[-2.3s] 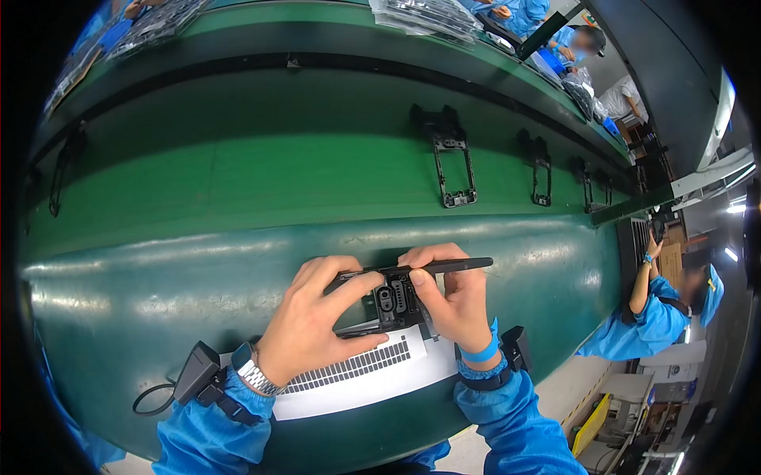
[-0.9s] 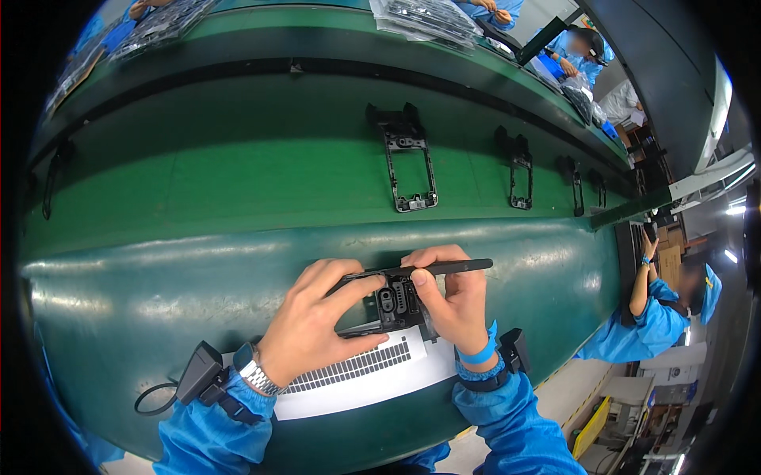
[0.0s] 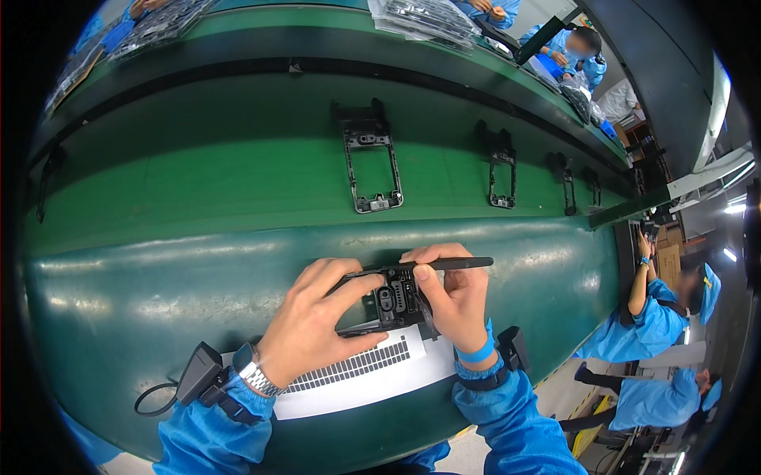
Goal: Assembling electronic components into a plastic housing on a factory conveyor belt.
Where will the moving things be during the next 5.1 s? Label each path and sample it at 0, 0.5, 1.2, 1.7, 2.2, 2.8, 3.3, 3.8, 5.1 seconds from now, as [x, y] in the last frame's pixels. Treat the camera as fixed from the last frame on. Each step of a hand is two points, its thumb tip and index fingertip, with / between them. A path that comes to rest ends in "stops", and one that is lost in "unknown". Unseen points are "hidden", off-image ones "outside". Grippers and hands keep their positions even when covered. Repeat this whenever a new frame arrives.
black tweezers: [449, 264] [475, 260] [505, 259] [499, 263] [506, 275] [443, 263] [437, 263] [446, 264] [471, 265]
black plastic housing: [378, 300] [423, 299] [260, 169] [89, 161] stops
black plastic housing: [370, 160] [370, 160] [370, 160] [370, 160] [406, 285] [381, 306] [366, 301] [377, 301] [403, 303]
left hand: [379, 335]/[380, 282] [394, 335]/[393, 274] [252, 212]/[220, 138] [326, 154]/[258, 104] [366, 327]/[375, 243] [377, 350]/[368, 279] [373, 350]/[360, 279] [379, 352]/[372, 288] [378, 351]/[383, 281]
right hand: [414, 269]/[416, 256] [447, 264]/[449, 249] [494, 258]/[489, 246] [482, 264]/[478, 252] [488, 279]/[485, 263] [421, 267]/[421, 257] [412, 269]/[415, 255] [418, 271]/[422, 258] [448, 266]/[453, 251]

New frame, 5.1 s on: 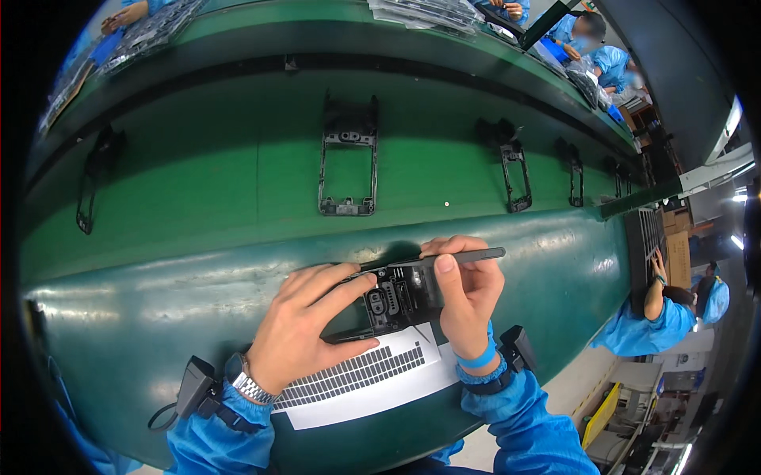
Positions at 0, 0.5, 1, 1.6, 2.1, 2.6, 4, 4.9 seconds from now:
black tweezers: [459, 258] [524, 246] [502, 252] [449, 344] [470, 347] [503, 341] [546, 237] [582, 236]
black plastic housing: [379, 302] [305, 190] [194, 142] stops
black plastic housing: [350, 160] [350, 160] [350, 160] [410, 284] [429, 286] [454, 281] [504, 277] [525, 269]
left hand: [369, 343]/[371, 275] [307, 252]/[257, 148] [325, 168]/[274, 108] [388, 330]/[410, 243] [407, 343]/[426, 244] [432, 339]/[453, 240] [493, 308]/[493, 250] [506, 304]/[515, 251]
right hand: [435, 259]/[441, 244] [523, 238]/[515, 220] [489, 246]/[486, 229] [422, 355]/[424, 337] [442, 355]/[444, 338] [473, 350]/[477, 337] [518, 243]/[517, 236] [572, 234]/[567, 226]

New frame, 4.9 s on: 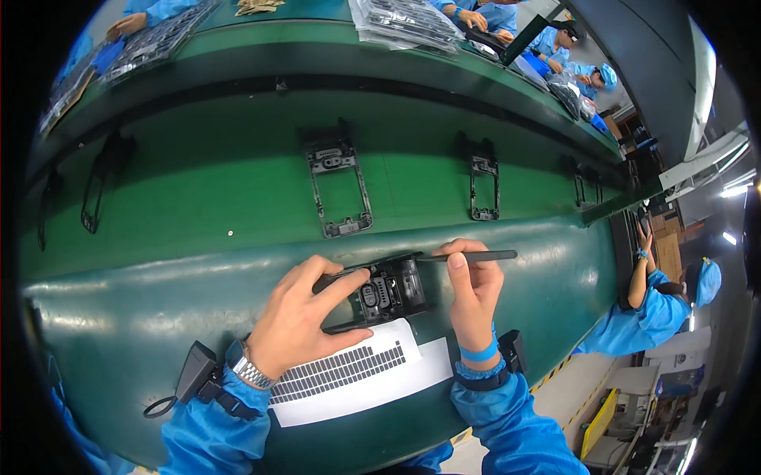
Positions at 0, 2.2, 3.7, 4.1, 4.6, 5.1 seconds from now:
black tweezers: [468, 256] [453, 353] [506, 241] [514, 240] [524, 237] [569, 232]
black plastic housing: [369, 294] [189, 163] stops
black plastic housing: [337, 182] [407, 292] [472, 274] [487, 269] [505, 263] [515, 266]
left hand: [364, 332]/[365, 274] [398, 337]/[409, 261] [463, 311]/[454, 252] [472, 307]/[467, 250] [484, 302]/[481, 255] [482, 307]/[485, 259]
right hand: [450, 254]/[447, 245] [425, 358]/[422, 346] [480, 247]/[480, 241] [489, 247]/[489, 239] [502, 243]/[502, 236] [563, 227]/[558, 221]

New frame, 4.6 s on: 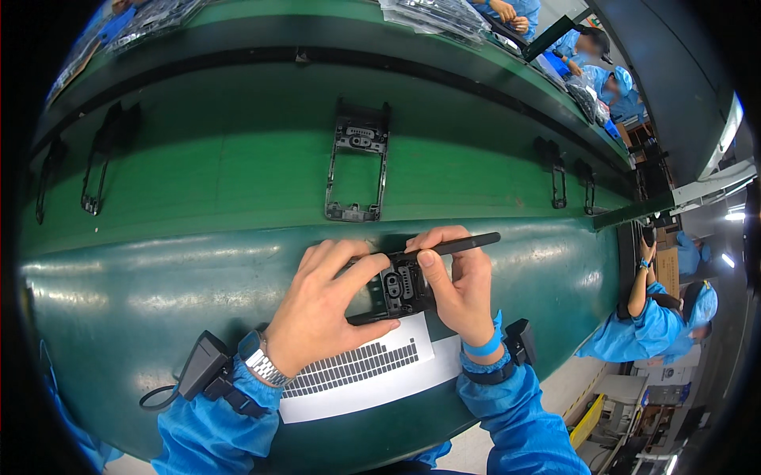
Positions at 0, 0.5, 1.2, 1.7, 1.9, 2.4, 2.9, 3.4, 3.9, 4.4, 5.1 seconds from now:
black tweezers: [453, 246] [528, 243] [524, 267] [442, 360] [454, 353] [450, 357] [452, 352] [493, 268] [481, 268] [477, 269] [527, 261]
black plastic housing: [386, 287] [415, 290] [140, 160] stops
black plastic housing: [358, 164] [358, 164] [305, 156] [415, 284] [419, 285] [421, 287] [417, 286] [415, 304] [414, 306] [410, 306] [412, 300]
left hand: [389, 324]/[384, 265] [386, 328]/[389, 270] [330, 177]/[289, 117] [398, 328]/[418, 249] [399, 340]/[418, 247] [392, 343]/[419, 250] [390, 342]/[416, 251] [401, 347]/[405, 276] [403, 345]/[407, 276] [400, 347]/[407, 283] [400, 345]/[412, 284]
right hand: [420, 251]/[422, 241] [518, 235]/[514, 227] [499, 255]/[503, 240] [413, 370]/[410, 355] [423, 360]/[423, 348] [421, 361]/[421, 350] [420, 361]/[421, 352] [460, 274]/[464, 261] [447, 274]/[451, 262] [442, 275]/[446, 263] [513, 254]/[512, 245]

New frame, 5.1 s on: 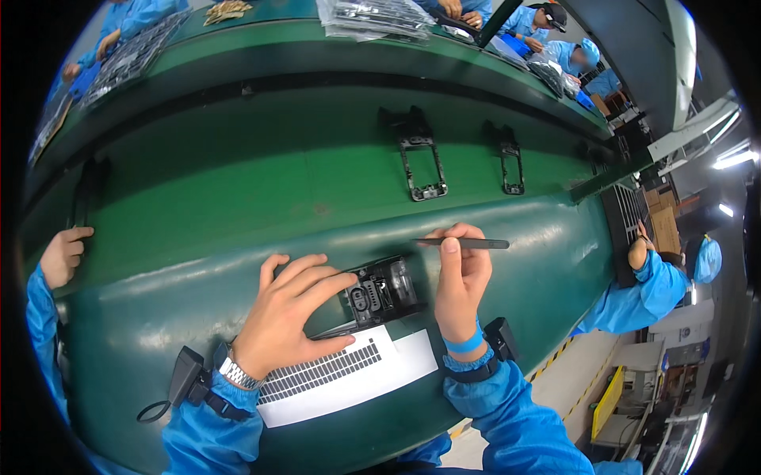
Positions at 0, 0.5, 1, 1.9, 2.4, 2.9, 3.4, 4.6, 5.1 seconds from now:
black tweezers: [464, 243] [499, 237] [500, 239] [422, 347] [444, 338] [502, 318] [439, 242] [451, 240] [454, 239]
black plastic housing: [363, 297] [233, 139] [199, 158] stops
black plastic housing: [419, 157] [419, 157] [402, 138] [370, 290] [392, 280] [406, 276] [378, 295] [390, 292] [393, 294]
left hand: [348, 340]/[348, 281] [255, 155]/[233, 113] [395, 160]/[365, 105] [352, 343]/[356, 256] [375, 334]/[379, 247] [392, 326]/[392, 245] [370, 336]/[365, 265] [378, 335]/[375, 265] [380, 335]/[383, 274]
right hand: [446, 239]/[446, 230] [491, 225]/[483, 221] [496, 226]/[486, 223] [393, 358]/[391, 344] [414, 348]/[413, 336] [479, 328]/[488, 308] [408, 254]/[414, 237] [416, 254]/[424, 237] [418, 254]/[426, 237]

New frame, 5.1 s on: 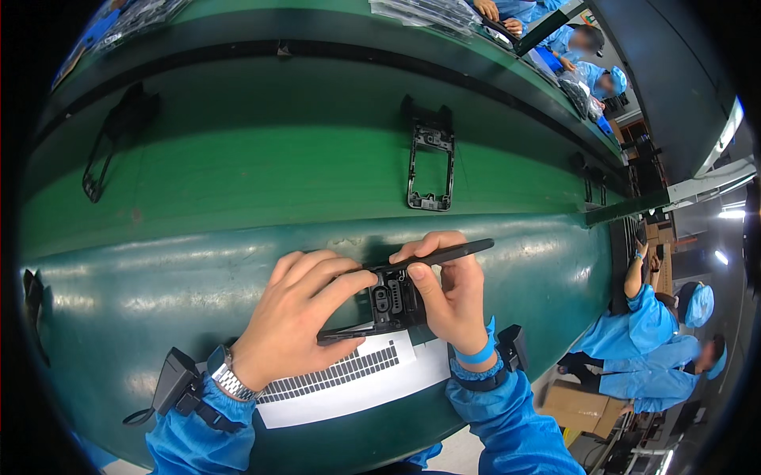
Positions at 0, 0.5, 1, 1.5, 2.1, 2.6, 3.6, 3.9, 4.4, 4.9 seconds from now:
black tweezers: [445, 254] [448, 254] [479, 247] [518, 239] [503, 240] [438, 265] [433, 261] [434, 265] [437, 266] [470, 261]
black plastic housing: [376, 303] [377, 302] [383, 298] [227, 111] [198, 127] stops
black plastic housing: [430, 158] [430, 158] [430, 158] [430, 158] [417, 151] [387, 315] [364, 308] [362, 308] [366, 306] [377, 305]
left hand: [357, 340]/[368, 280] [359, 342]/[372, 281] [351, 339]/[377, 274] [235, 131]/[199, 87] [352, 183]/[345, 102] [357, 348]/[353, 268] unknown
right hand: [407, 265]/[417, 249] [410, 262]/[419, 247] [451, 248]/[461, 233] [514, 231]/[509, 220] [493, 235]/[492, 223] [409, 276]/[419, 259] [397, 273]/[413, 253] [396, 274]/[414, 255] [401, 272]/[421, 255] [441, 261]/[460, 249]

